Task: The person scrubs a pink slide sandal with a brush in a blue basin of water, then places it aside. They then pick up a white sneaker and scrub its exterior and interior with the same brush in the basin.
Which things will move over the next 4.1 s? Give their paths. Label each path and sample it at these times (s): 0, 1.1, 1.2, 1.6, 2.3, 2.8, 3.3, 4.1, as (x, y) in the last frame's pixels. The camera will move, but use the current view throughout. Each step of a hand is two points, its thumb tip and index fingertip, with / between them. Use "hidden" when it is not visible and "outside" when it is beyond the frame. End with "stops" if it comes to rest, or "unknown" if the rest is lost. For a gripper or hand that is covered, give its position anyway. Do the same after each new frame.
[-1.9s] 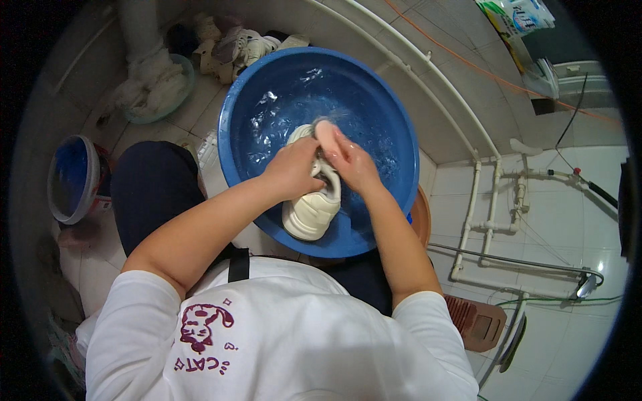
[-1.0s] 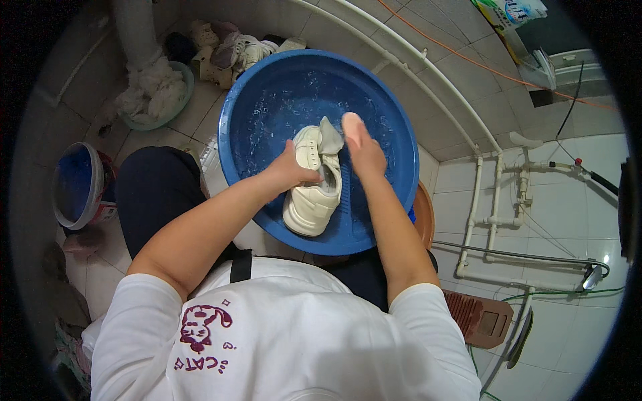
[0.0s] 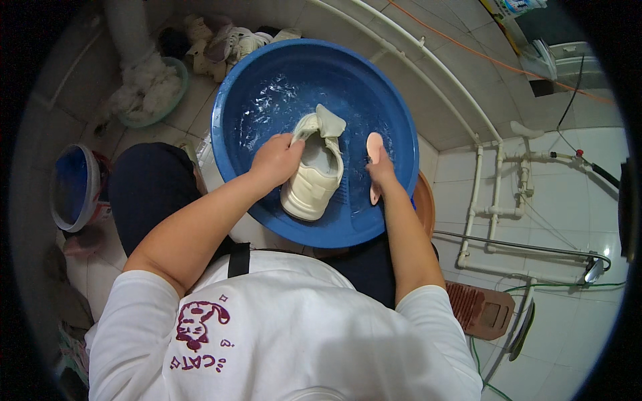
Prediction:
white sneaker: (314, 167) (318, 161) (322, 163) (319, 164) (324, 159) (327, 163) (328, 162) (331, 166)
pink scrub brush: (374, 158) (344, 152) (339, 152) (333, 147) (325, 126) (334, 137) (342, 150) (335, 134)
left hand: (301, 143)/(297, 146) (311, 141)/(295, 128) (313, 141)/(298, 128) (311, 145)/(299, 130) (311, 156)/(305, 132) (313, 157)/(310, 133) (313, 158)/(314, 134) (316, 157)/(318, 136)
right hand: (368, 161)/(378, 140) (378, 164)/(378, 163) (369, 162)/(370, 164) (354, 163)/(354, 160) (342, 144)/(341, 143) (350, 149)/(353, 150) (370, 163)/(367, 160) (352, 149)/(350, 146)

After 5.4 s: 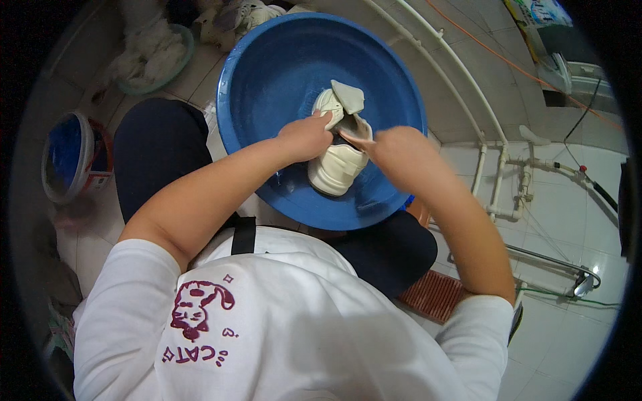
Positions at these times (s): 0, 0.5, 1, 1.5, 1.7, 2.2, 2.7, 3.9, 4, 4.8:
white sneaker: (337, 145) (340, 146) (343, 147) (344, 148) (345, 147) (343, 148) (342, 145) (356, 116) (356, 115) (341, 117)
pink scrub brush: (357, 140) (351, 132) (355, 126) (354, 119) (358, 126) (359, 130) (361, 128) (381, 143) (381, 143) (381, 138)
left hand: (326, 135)/(330, 114) (326, 133)/(328, 113) (328, 136)/(331, 115) (331, 137)/(333, 115) (332, 136)/(332, 115) (330, 137)/(332, 114) (330, 134)/(323, 109) (326, 100)/(339, 94) (326, 99)/(339, 94) (308, 98)/(327, 100)
right hand: (385, 153)/(378, 148) (375, 150)/(375, 149) (377, 148)/(377, 145) (372, 136)/(363, 123) (376, 140)/(380, 140) (383, 146)/(383, 144) (386, 149)/(382, 137) (380, 146)/(376, 141) stops

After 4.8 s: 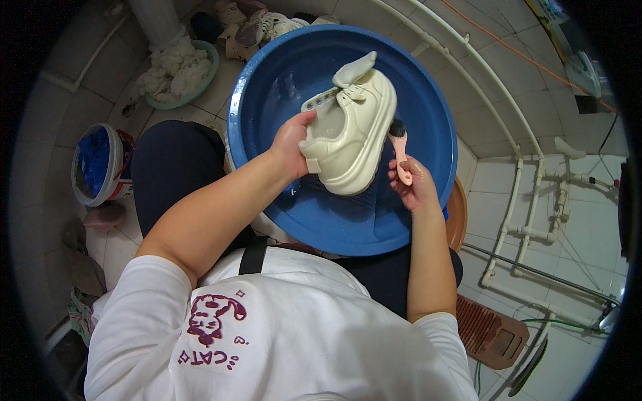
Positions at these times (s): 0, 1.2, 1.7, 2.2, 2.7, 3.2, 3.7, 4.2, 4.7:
white sneaker: (352, 130) (324, 109) (318, 83) (324, 89) (324, 88) (309, 92) (323, 92) (340, 72) (355, 84)
left hand: (315, 113)/(337, 113) (314, 103)/(310, 108) (300, 123)/(294, 83) (301, 125)/(304, 87) (300, 110)/(296, 81) (287, 88)/(280, 92) (309, 112)/(291, 83) (325, 88)/(308, 62) (338, 90)/(327, 79)
right hand: (401, 161)/(396, 155) (397, 161)/(390, 160) (396, 161)/(387, 157) (394, 163)/(388, 164) (393, 161)/(388, 154) (397, 155)/(401, 150) (383, 164)/(382, 163) (392, 149)/(388, 154) (400, 146)/(396, 152)

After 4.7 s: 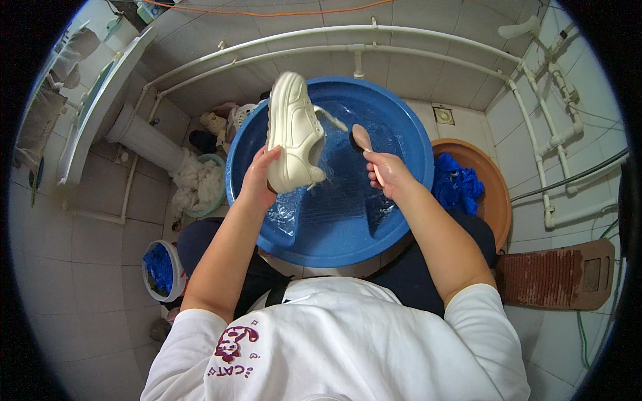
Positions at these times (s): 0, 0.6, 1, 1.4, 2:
white sneaker: (294, 133) (306, 175) (308, 173) stops
pink scrub brush: (366, 147) (376, 153) (381, 154) (347, 128) (357, 132)
left hand: (279, 147)/(279, 142) (289, 180)/(292, 183) (305, 190)/(296, 168) (305, 192)/(302, 166) (300, 191)/(301, 166)
right hand: (365, 153)/(367, 160) (372, 167)/(372, 172) (390, 167)/(392, 156) (352, 135)/(359, 128) (357, 145)/(367, 141)

